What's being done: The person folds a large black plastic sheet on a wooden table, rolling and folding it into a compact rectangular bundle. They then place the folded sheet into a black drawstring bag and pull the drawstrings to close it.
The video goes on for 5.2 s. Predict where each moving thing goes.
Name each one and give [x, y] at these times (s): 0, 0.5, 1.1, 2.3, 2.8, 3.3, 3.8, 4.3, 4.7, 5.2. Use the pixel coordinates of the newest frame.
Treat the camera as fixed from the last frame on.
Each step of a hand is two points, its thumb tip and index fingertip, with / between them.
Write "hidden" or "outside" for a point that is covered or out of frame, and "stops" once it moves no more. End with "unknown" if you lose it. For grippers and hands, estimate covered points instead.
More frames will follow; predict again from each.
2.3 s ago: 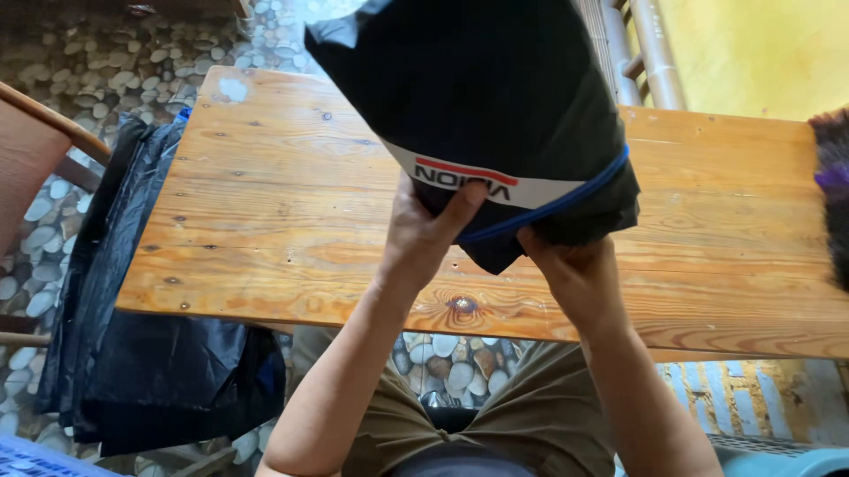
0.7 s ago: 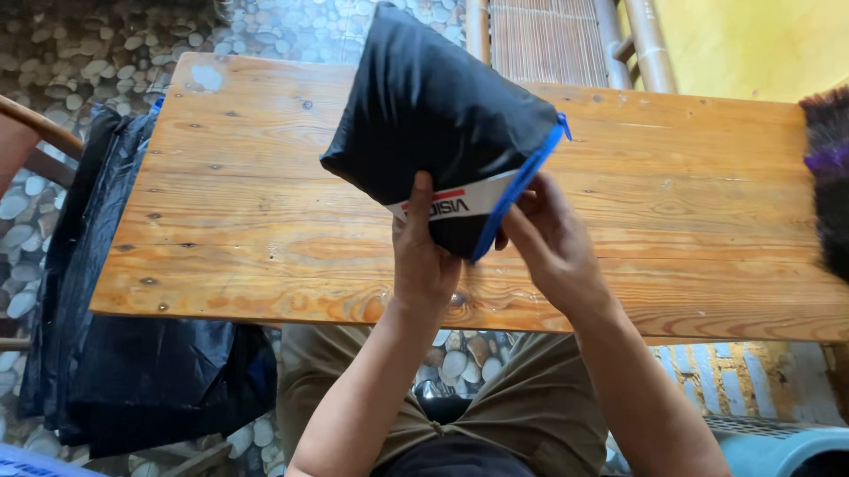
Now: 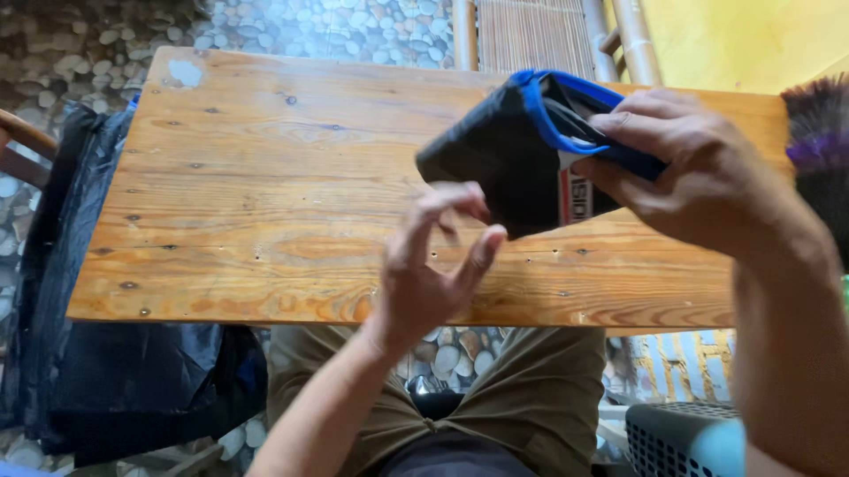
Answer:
black zippered VISION pouch with blue trim: [531, 152] [546, 211] [547, 220] [550, 218] [530, 217] [530, 216] [533, 217] [529, 218] [519, 217] [518, 216]
left hand: [497, 232]/[478, 203] [531, 219]/[525, 195] [534, 214]/[513, 200] [555, 213]/[540, 199] [515, 201]/[510, 176] [498, 198]/[492, 169] [521, 191]/[515, 181] [519, 187]/[513, 177] [466, 191]/[462, 188] [457, 182]/[472, 167]
right hand: [575, 169]/[576, 139] [572, 214]/[551, 180] [564, 239]/[564, 205] [575, 226]/[594, 149] [565, 198]/[574, 192] [566, 198]/[573, 191] [570, 199]/[574, 193] [537, 199]/[543, 178] [539, 187]/[541, 178] [541, 190]/[541, 178]

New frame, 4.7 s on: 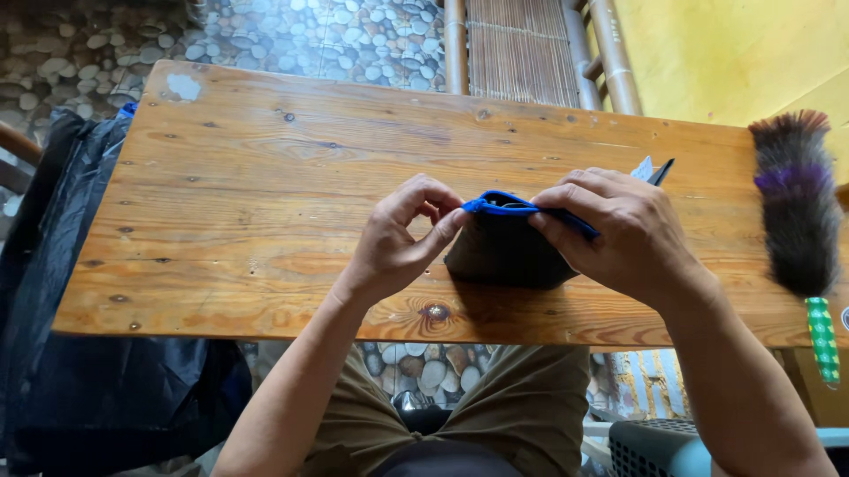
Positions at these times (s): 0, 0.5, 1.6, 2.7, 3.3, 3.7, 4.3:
left hand: [465, 215]/[460, 212] [457, 207]/[472, 194] [500, 216]/[496, 198] [495, 220]/[490, 218] [490, 215]/[489, 207] [495, 219]/[493, 209] [499, 216]/[496, 209]
right hand: [534, 214]/[536, 205] [535, 216]/[536, 205] [533, 223]/[537, 213] [483, 236]/[478, 229] [484, 228]/[460, 203] [480, 197]/[503, 188] [493, 185]/[517, 211]

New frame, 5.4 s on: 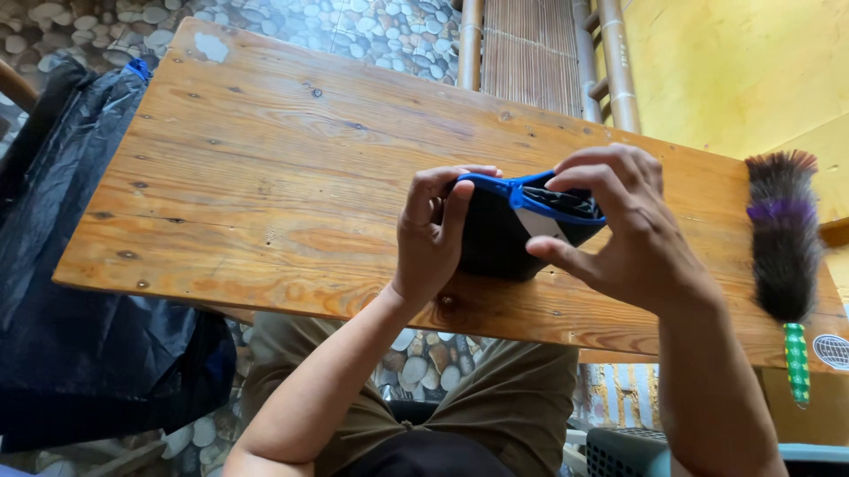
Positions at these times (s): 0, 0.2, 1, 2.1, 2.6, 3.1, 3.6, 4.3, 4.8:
left hand: [467, 188]/[466, 180] [455, 188]/[454, 179] [529, 214]/[515, 200] [530, 203]/[518, 188] [528, 195]/[517, 188] [517, 196]/[513, 189] [523, 203]/[514, 184] [513, 209]/[496, 205] [511, 209]/[501, 194]
right hand: [531, 252]/[554, 187] [556, 228]/[559, 188] [549, 225]/[546, 209] [551, 205]/[553, 193] [560, 221]/[559, 183] [568, 204]/[573, 198] [535, 210]/[544, 194] [521, 212]/[518, 169] [522, 213]/[520, 194]

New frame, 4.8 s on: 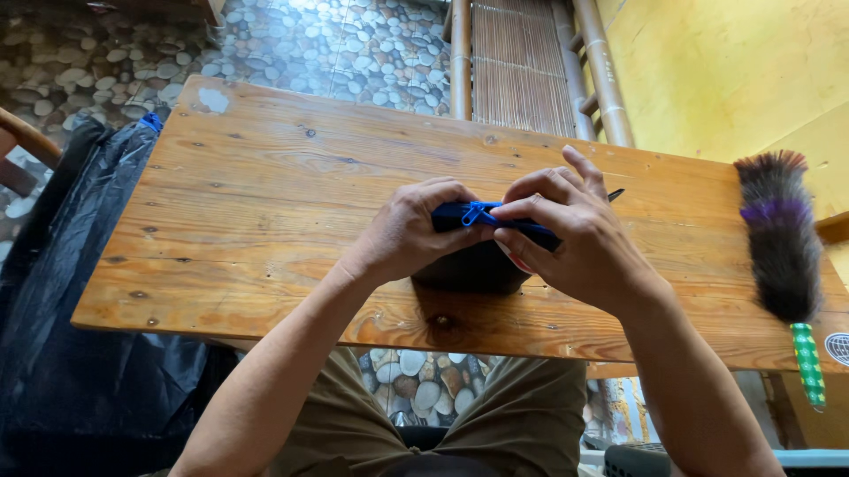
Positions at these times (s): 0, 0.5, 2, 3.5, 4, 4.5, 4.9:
black zippered VISION pouch with blue trim: [478, 246] [476, 247] [477, 249] [514, 182] [488, 217] [496, 222] [496, 216]
left hand: [491, 232]/[481, 218] [492, 230]/[482, 221] [481, 231]/[472, 213] [443, 154]/[431, 150] [476, 154]/[453, 170] [484, 159]/[462, 171] [479, 156]/[461, 165]
right hand: [500, 235]/[496, 218] [498, 230]/[495, 218] [479, 211]/[478, 205] [552, 198]/[571, 184] [517, 170]/[518, 193] [563, 160]/[546, 170] [577, 159]/[541, 181]

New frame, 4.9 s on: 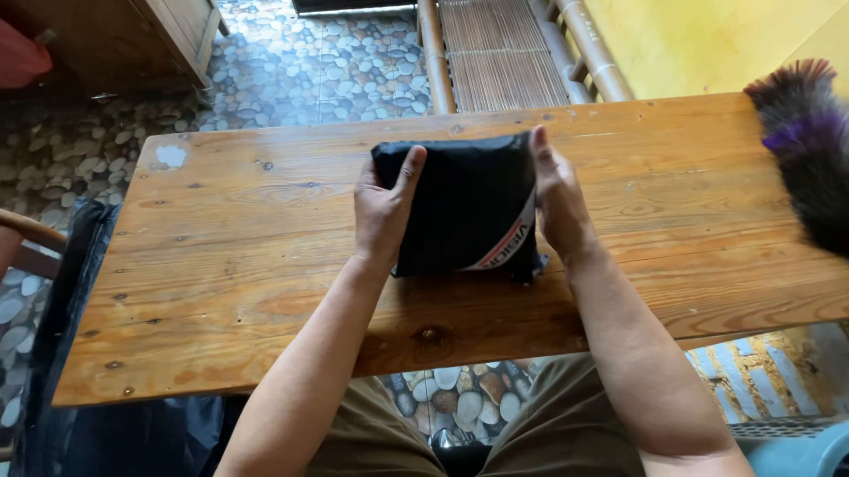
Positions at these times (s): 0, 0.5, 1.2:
left hand: [423, 146]/[410, 161] [404, 141]/[396, 165] [454, 184]/[400, 176]
right hand: [530, 123]/[499, 157] [493, 149]/[499, 171] [516, 149]/[530, 155]

